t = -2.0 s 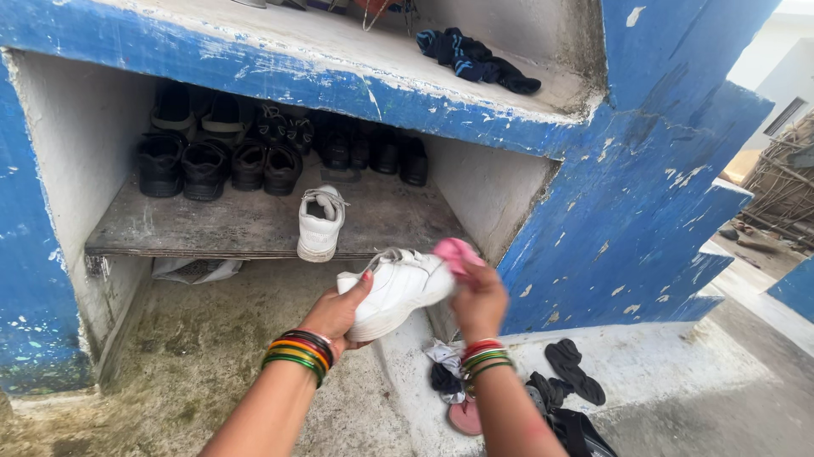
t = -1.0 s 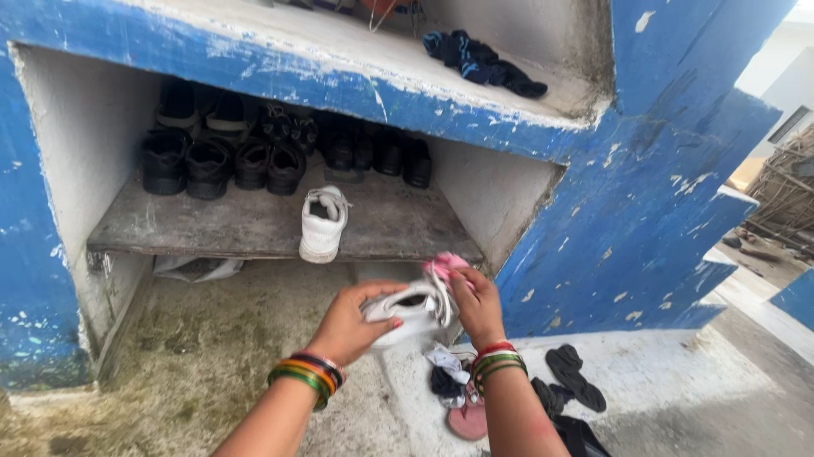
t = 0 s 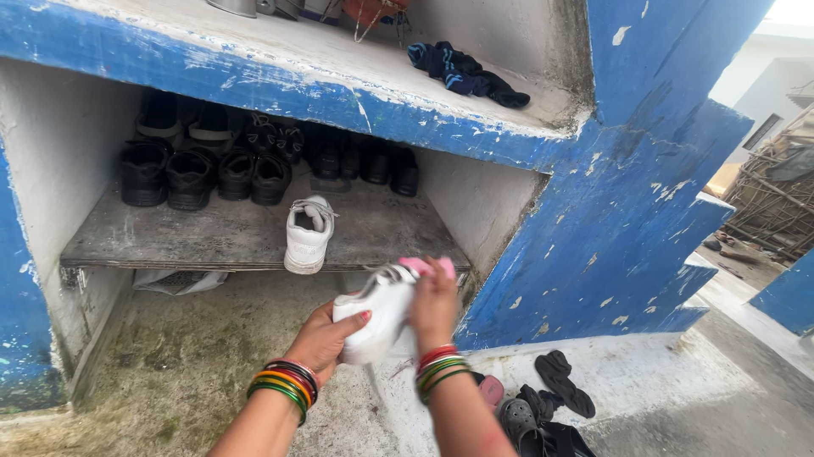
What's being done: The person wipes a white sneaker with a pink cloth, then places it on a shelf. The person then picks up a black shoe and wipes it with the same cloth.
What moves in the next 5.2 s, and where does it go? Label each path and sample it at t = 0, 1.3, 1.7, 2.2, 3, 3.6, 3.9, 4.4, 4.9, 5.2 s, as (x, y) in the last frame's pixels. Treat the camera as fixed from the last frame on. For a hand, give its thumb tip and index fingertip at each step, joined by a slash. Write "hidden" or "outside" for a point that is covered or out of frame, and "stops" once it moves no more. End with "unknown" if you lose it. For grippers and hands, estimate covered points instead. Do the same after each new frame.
white velcro sneaker: (378, 312) (385, 307) (348, 282) (374, 290) (361, 276) (376, 287) (378, 279) (368, 275) (357, 287) (388, 289)
pink cloth: (426, 268) (445, 332) (402, 327) (395, 300) (388, 294) (410, 302) (382, 301) (368, 296) (371, 303) (429, 314)
left hand: (368, 313)/(371, 300) (339, 275)/(337, 288) (386, 297)/(332, 294) (380, 307)/(371, 286) (360, 291)/(363, 284) (361, 289)/(364, 283) (360, 290)/(370, 284) (354, 289)/(365, 290) (353, 295)/(366, 296) (360, 294)/(378, 303)
right hand: (426, 274)/(427, 260) (434, 305)/(431, 296) (390, 315)/(399, 305) (412, 293)/(402, 295) (371, 327)/(375, 318) (399, 303)/(405, 298) (393, 306)/(394, 303) (374, 320)/(379, 311) (394, 306)/(397, 294) (440, 304)/(441, 298)

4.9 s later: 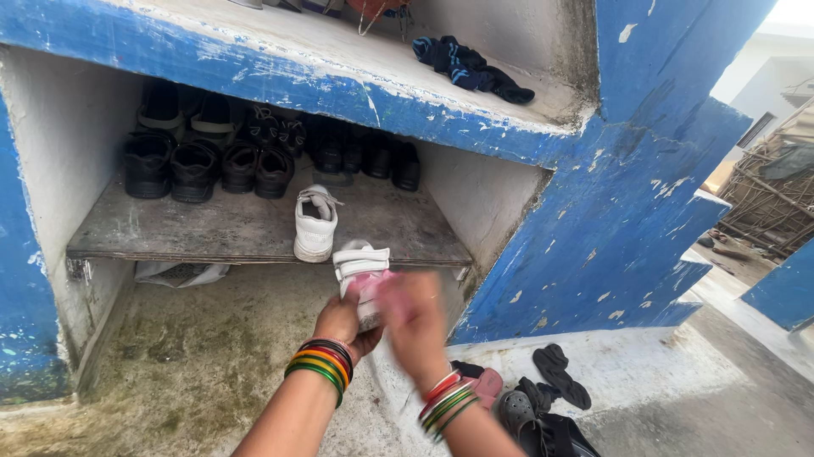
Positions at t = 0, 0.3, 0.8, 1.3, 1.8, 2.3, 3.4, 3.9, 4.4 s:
white velcro sneaker: (362, 277) (394, 279) (394, 303) (414, 311) (393, 287) (399, 291) (395, 300) (410, 295) (413, 246)
pink cloth: (379, 292) (433, 305) (431, 259) (458, 269) (423, 275) (440, 263) (435, 257) (451, 262) (450, 232)
left hand: (359, 285)/(372, 286) (366, 284)/(384, 293) (375, 302)/(387, 299) (388, 309)/(404, 310) (371, 290)/(384, 292) (377, 291)/(388, 290) (374, 297)/(387, 297) (387, 291)/(404, 295) (392, 244)/(397, 244)
right hand: (402, 295)/(404, 283) (444, 294)/(444, 288) (427, 279)/(426, 261) (458, 270)/(446, 260) (425, 282)/(412, 278) (436, 281)/(423, 280) (432, 273)/(419, 267) (448, 279)/(437, 275) (445, 243)/(428, 231)

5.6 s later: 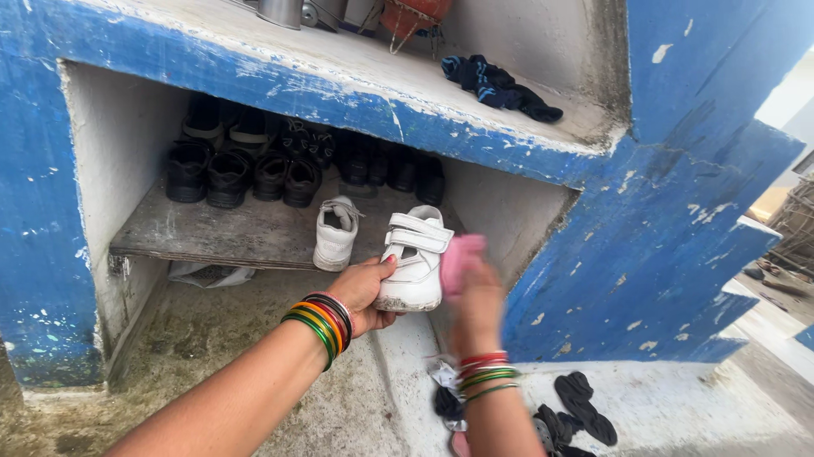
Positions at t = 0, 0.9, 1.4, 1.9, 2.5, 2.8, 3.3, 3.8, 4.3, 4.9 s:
white velcro sneaker: (413, 260) (408, 274) (434, 310) (420, 255) (426, 286) (408, 299) (387, 294) (403, 285) (364, 284) (410, 275)
pink cloth: (462, 260) (457, 253) (488, 278) (456, 309) (517, 254) (446, 259) (397, 273) (381, 260) (410, 261) (479, 278)
left hand: (393, 256)/(404, 260) (393, 269)/(405, 278) (405, 304)/(421, 300) (399, 252)/(405, 242) (411, 281)/(402, 261) (404, 288)/(402, 265) (372, 315)/(385, 279) (350, 295)/(362, 245) (356, 292)/(360, 242) (374, 287)/(369, 249)
right hand: (469, 267)/(463, 250) (445, 272)/(437, 254) (508, 279)/(506, 254) (467, 301)/(456, 299) (524, 278)/(515, 260) (457, 308)/(450, 277) (436, 293)/(430, 276) (378, 296)/(369, 263) (404, 285)/(404, 251) (489, 274)/(471, 266)

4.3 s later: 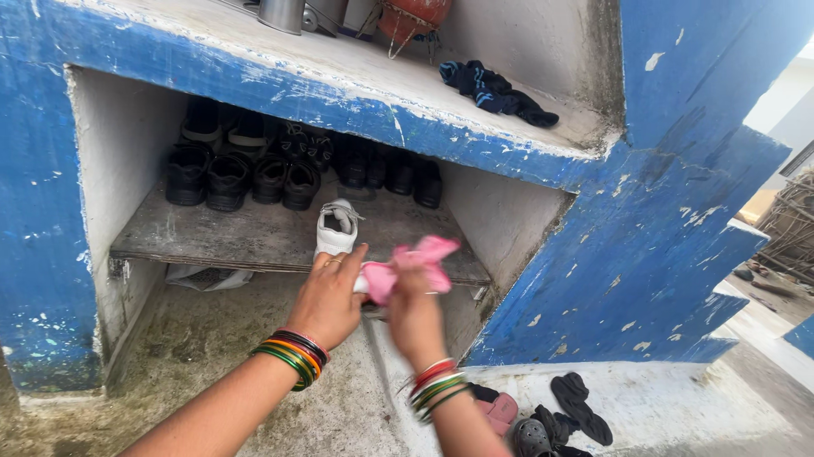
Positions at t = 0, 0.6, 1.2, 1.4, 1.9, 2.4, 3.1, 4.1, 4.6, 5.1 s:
white velcro sneaker: (365, 287) (410, 278) (376, 312) (369, 328) (362, 323) (377, 314) (379, 283) (393, 326) (366, 284) (371, 276)
pink cloth: (410, 264) (477, 280) (385, 288) (385, 291) (361, 271) (435, 261) (428, 257) (435, 274) (411, 274) (432, 263)
left hand: (357, 295)/(361, 245) (375, 289)/(370, 253) (393, 326)/(355, 239) (382, 342)/(356, 235) (374, 308)/(353, 251) (372, 326)/(362, 269) (370, 291)/(346, 240) (360, 308)/(352, 277) (346, 283)/(334, 274) (339, 274)/(343, 267)
right hand: (404, 287)/(404, 254) (488, 276)/(469, 268) (401, 299)/(396, 268) (389, 296)/(383, 270) (375, 284)/(373, 258) (439, 276)/(426, 284) (440, 279)/(429, 277) (447, 282)/(451, 286) (417, 287)/(423, 274) (446, 276)/(446, 278)

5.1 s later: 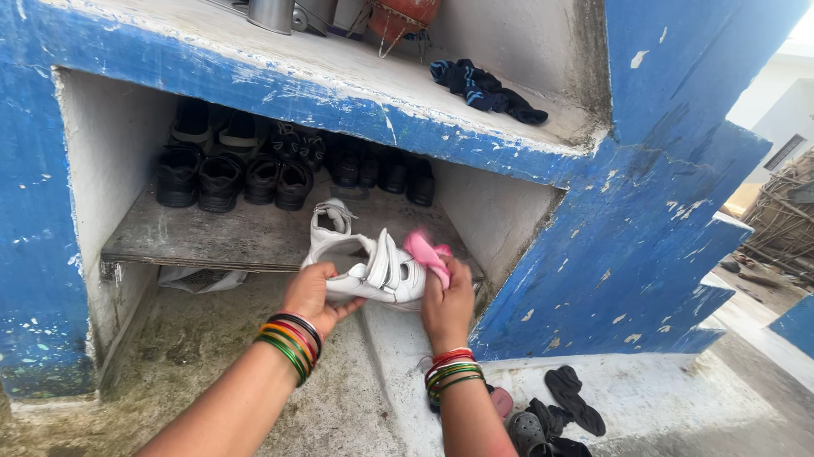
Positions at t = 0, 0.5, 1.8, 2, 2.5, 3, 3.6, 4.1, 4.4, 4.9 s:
white velcro sneaker: (369, 269) (371, 264) (368, 284) (362, 294) (375, 303) (384, 294) (361, 291) (368, 297) (379, 299) (375, 292)
pink cloth: (429, 255) (440, 254) (446, 276) (385, 251) (420, 276) (432, 270) (397, 258) (371, 261) (435, 275) (440, 273)
left hand: (336, 267)/(341, 261) (348, 266)/(343, 263) (339, 281)/(328, 238) (356, 296)/(348, 242) (375, 315)/(374, 254) (380, 294)/(355, 230) (371, 268)/(379, 263) (375, 310)/(364, 277) (370, 320)/(367, 280) (367, 304)/(357, 272)
right hand: (443, 268)/(443, 270) (438, 276)/(454, 247) (450, 275)/(447, 289) (399, 269)/(397, 284) (418, 279)/(408, 296) (404, 264)/(421, 263) (378, 296)/(392, 272) (406, 266)/(402, 253) (437, 268)/(440, 267) (433, 276)/(440, 272)

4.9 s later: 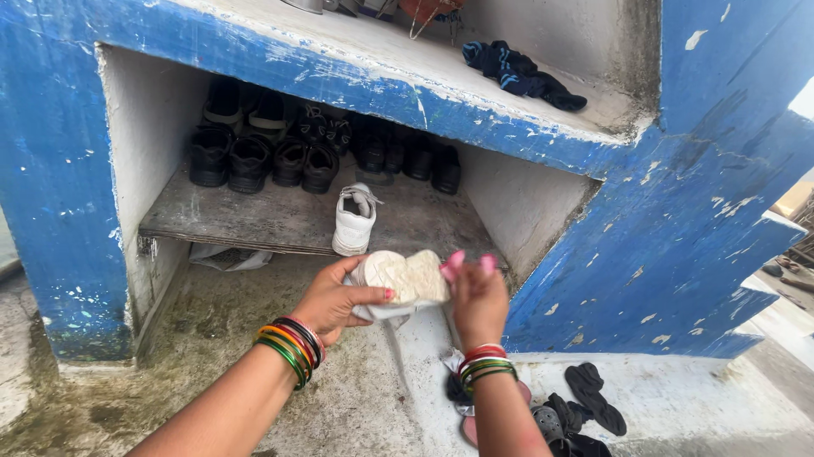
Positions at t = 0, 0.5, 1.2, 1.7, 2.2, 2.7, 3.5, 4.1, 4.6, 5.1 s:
white velcro sneaker: (397, 282) (384, 274) (411, 298) (407, 286) (397, 287) (423, 303) (396, 294) (411, 311) (375, 317) (401, 319)
pink cloth: (463, 265) (460, 273) (454, 316) (468, 275) (495, 255) (474, 268) (435, 252) (488, 285) (406, 264) (445, 277)
left hand: (388, 293)/(379, 260) (376, 284)/(367, 254) (388, 335)/(398, 278) (379, 331)/(393, 265) (362, 325)/(372, 263) (381, 330)/(399, 280) (363, 319)/(380, 271) (405, 340)/(387, 286) (381, 293)/(373, 271) (402, 312)/(389, 280)
right hand: (455, 267)/(463, 264) (445, 276)/(449, 274) (480, 266)/(457, 284) (445, 261)/(457, 260) (483, 249)/(475, 243) (466, 255)/(460, 270) (422, 270)/(423, 258) (504, 276)/(492, 265) (396, 284)/(410, 253) (448, 274)/(430, 268)

